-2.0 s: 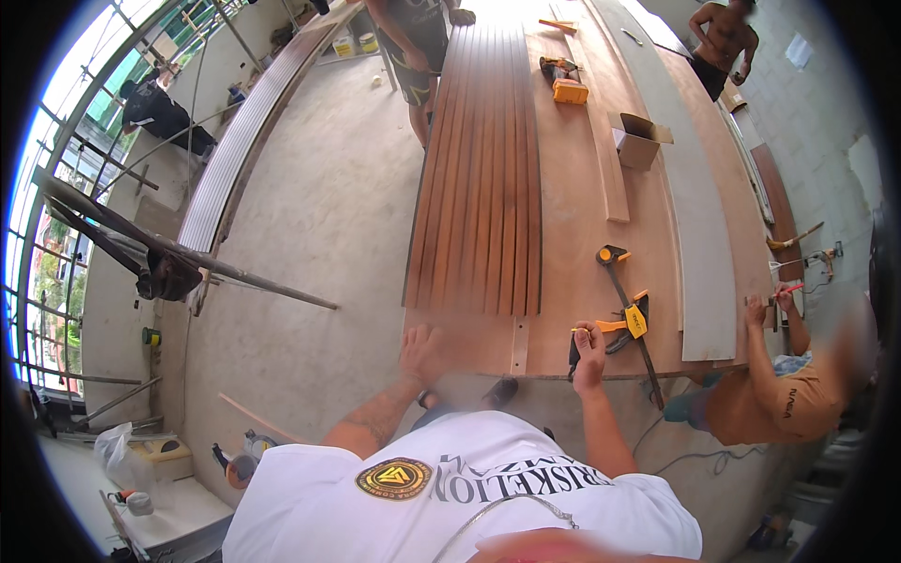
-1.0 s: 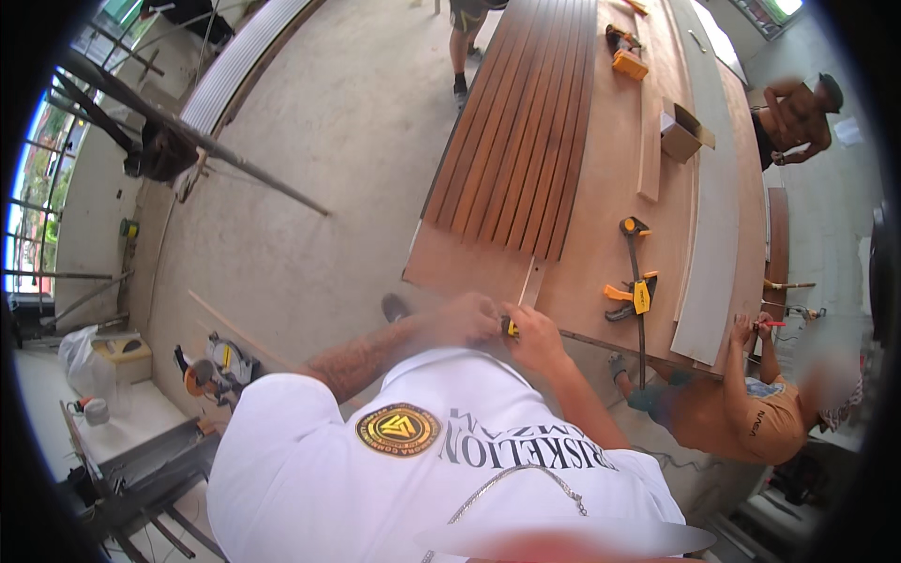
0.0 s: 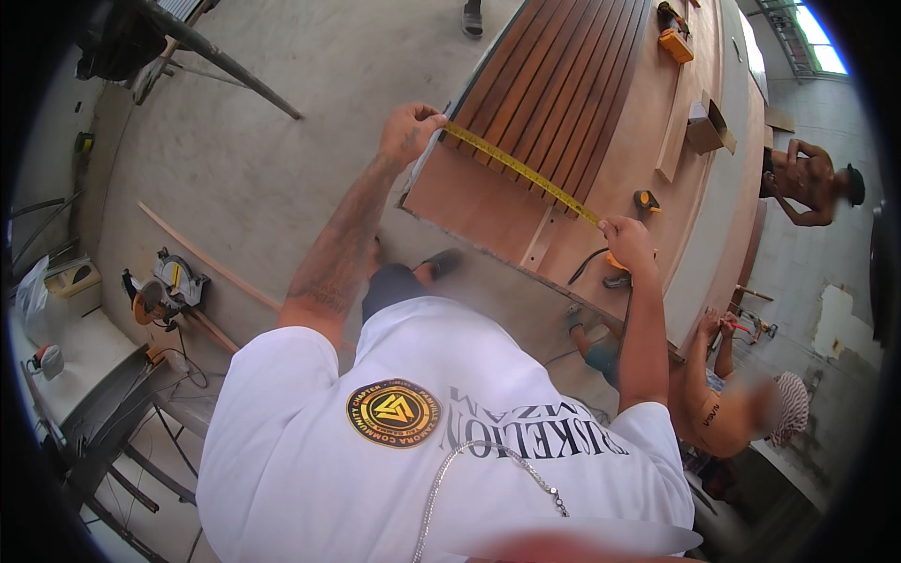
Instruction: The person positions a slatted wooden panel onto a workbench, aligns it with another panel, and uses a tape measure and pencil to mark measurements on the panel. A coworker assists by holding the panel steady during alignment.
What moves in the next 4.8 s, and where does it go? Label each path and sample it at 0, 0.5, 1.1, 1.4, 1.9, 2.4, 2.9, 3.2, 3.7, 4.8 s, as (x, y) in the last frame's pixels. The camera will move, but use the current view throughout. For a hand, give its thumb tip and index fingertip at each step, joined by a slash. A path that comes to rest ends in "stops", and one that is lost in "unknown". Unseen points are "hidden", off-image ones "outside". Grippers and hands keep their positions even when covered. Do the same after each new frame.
yellow and black tape measure: (601, 224) (603, 226) (605, 226) (600, 223) (600, 219) (580, 209) (582, 207) (599, 215) stops
left hand: (444, 116)/(442, 120) (443, 113)/(441, 117) (449, 119)/(445, 121) (444, 118)/(441, 120) (445, 121)/(438, 121) (433, 120)/(428, 119) (431, 120)/(426, 119) (427, 119)/(422, 118) (421, 112)/(417, 114) (434, 119)/(426, 118)
right hand: (604, 224)/(609, 231) (605, 224)/(609, 229) (606, 225)/(610, 232) (603, 223)/(609, 228) (602, 219)/(608, 224) (580, 200)/(587, 200) (591, 185)/(593, 186) (618, 218)/(626, 213) (694, 337)/(695, 336) (696, 307)/(696, 303)

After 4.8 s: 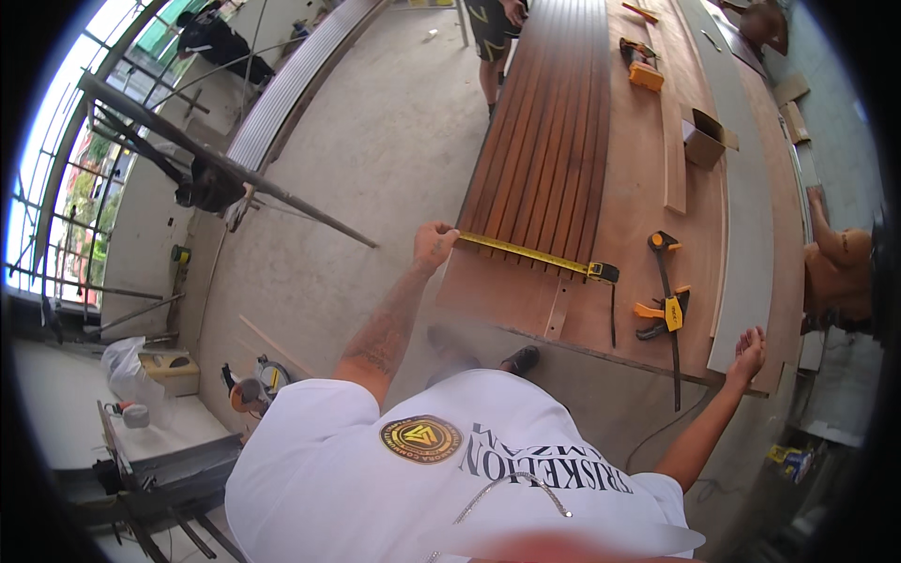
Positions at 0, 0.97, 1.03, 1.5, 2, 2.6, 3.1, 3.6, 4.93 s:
left hand: (455, 230)/(452, 231) (379, 374)/(379, 378) (368, 365)/(369, 370) (354, 347)/(355, 352) (346, 313)/(345, 313) (409, 96)/(402, 82) outside outside outside
right hand: (756, 329)/(756, 325) (523, 396)/(519, 400) (523, 398)/(519, 402) (490, 380)/(491, 385) (464, 399)/(462, 400) (529, 427)/(528, 426) (459, 376)/(457, 379) (463, 260)/(461, 264) (407, 190)/(414, 190)

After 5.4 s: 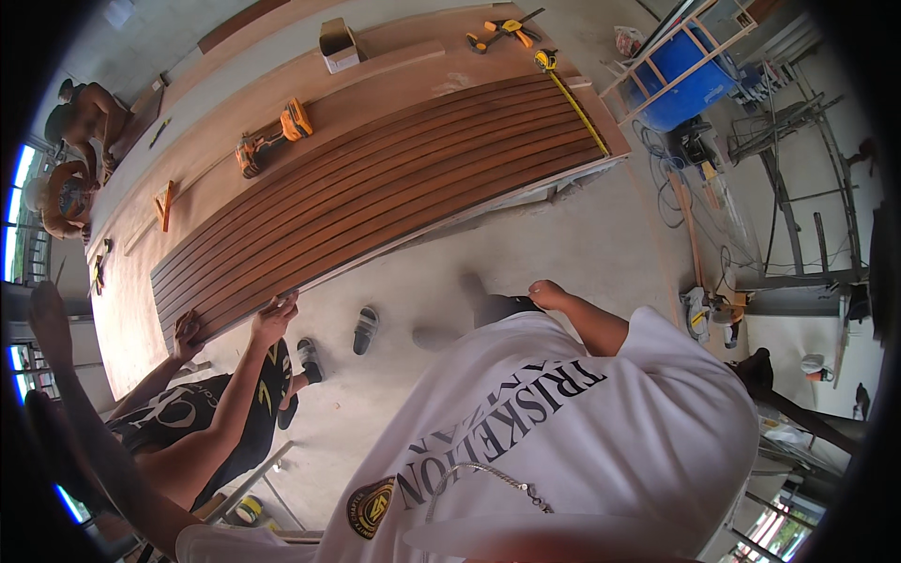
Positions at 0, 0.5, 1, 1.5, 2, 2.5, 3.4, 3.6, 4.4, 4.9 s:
yellow pencil: (59, 273) (472, 214) (546, 165) (640, 175) (621, 82) (562, 54) (568, 76) (569, 76) (570, 83) (568, 84)
left hand: (291, 313)/(296, 297) (467, 228)/(464, 222) (536, 205)/(526, 208) (632, 282)/(624, 287) (625, 197)/(614, 199) (580, 98)/(564, 93) (564, 98)/(553, 92) stops
right hand: (527, 296)/(530, 296) (504, 231)/(479, 203) (540, 177)/(527, 172) (646, 194)/(643, 199) (617, 98)/(612, 103) (556, 71)/(553, 75) (558, 84)/(555, 81) stops

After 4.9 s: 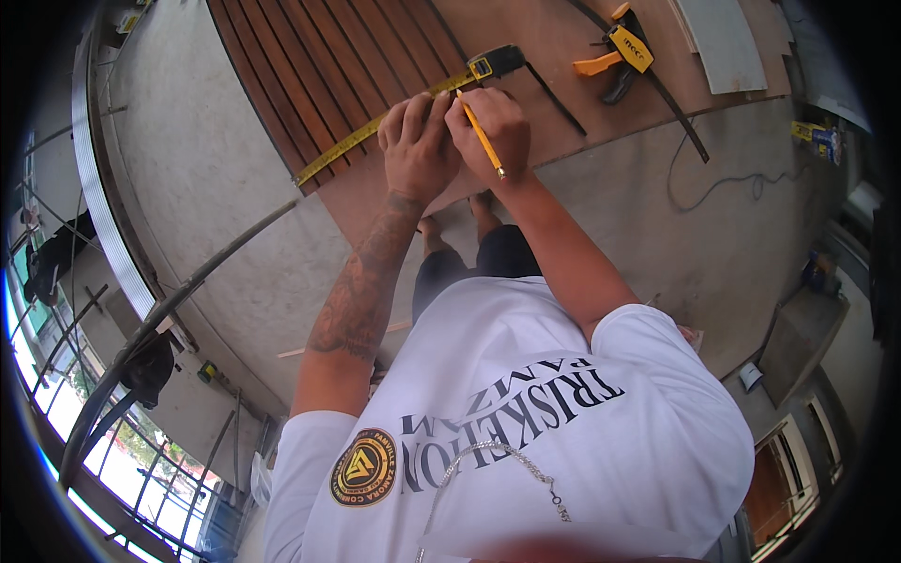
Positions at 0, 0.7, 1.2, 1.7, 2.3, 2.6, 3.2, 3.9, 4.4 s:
yellow pencil: (481, 135) (486, 131) (500, 131) (507, 125) (501, 129) stops

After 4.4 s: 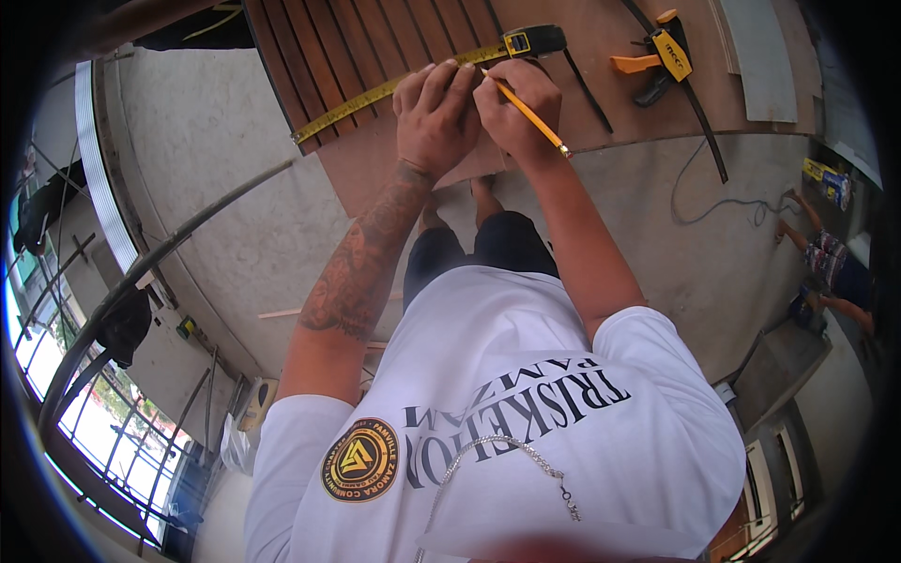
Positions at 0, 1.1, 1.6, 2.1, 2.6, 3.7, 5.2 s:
yellow and black tape measure: (534, 41) (508, 34) (315, 204) (225, 222) (214, 150) hidden hidden
yellow pencil: (527, 113) (540, 71) (346, 214) (242, 218) (230, 104) hidden hidden
right hand: (492, 76)/(492, 76) (492, 46)/(507, 13) (308, 229)/(319, 200) (219, 230)/(220, 216) (216, 118)/(226, 113) unknown

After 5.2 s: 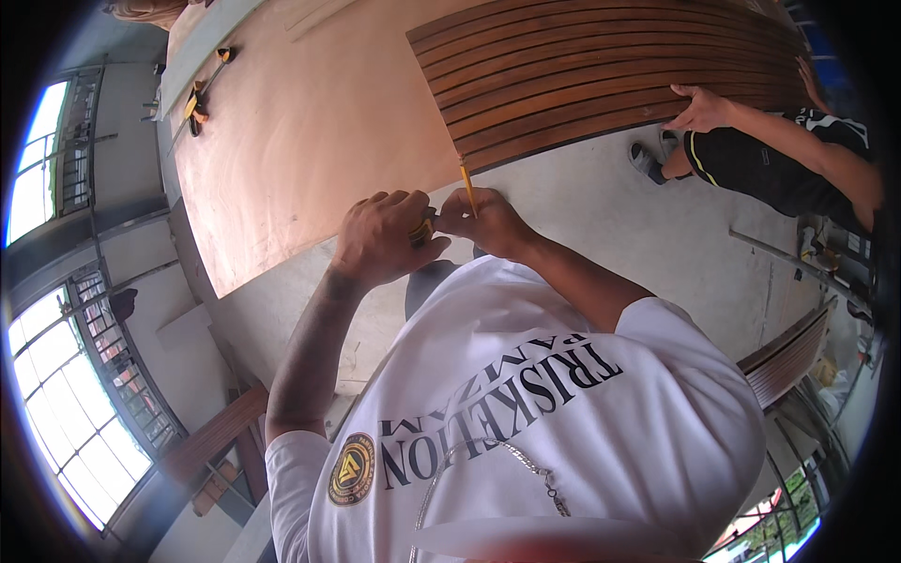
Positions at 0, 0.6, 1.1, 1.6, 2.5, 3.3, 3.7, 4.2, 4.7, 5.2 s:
yellow and black tape measure: (424, 228) (426, 36) (433, 31) (430, 30) (429, 35) (438, 44) (441, 46) stops
yellow pencil: (467, 189) (535, 201) (535, 190) (534, 184) (512, 174) (531, 184) (536, 184) (540, 186) (542, 187) (532, 191)
left hand: (435, 239)/(421, 214) (423, 34)/(430, 30) (440, 29)/(435, 22) (436, 26)/(432, 15) (435, 31)/(429, 21) (439, 38)/(430, 26) (441, 41)/(442, 24) (446, 46)/(444, 23) stops
right hand: (435, 225)/(442, 225) (500, 190)/(493, 196) (497, 179)/(490, 188) (495, 181)/(489, 192) (494, 180)/(490, 199) (504, 184)/(500, 200) stops

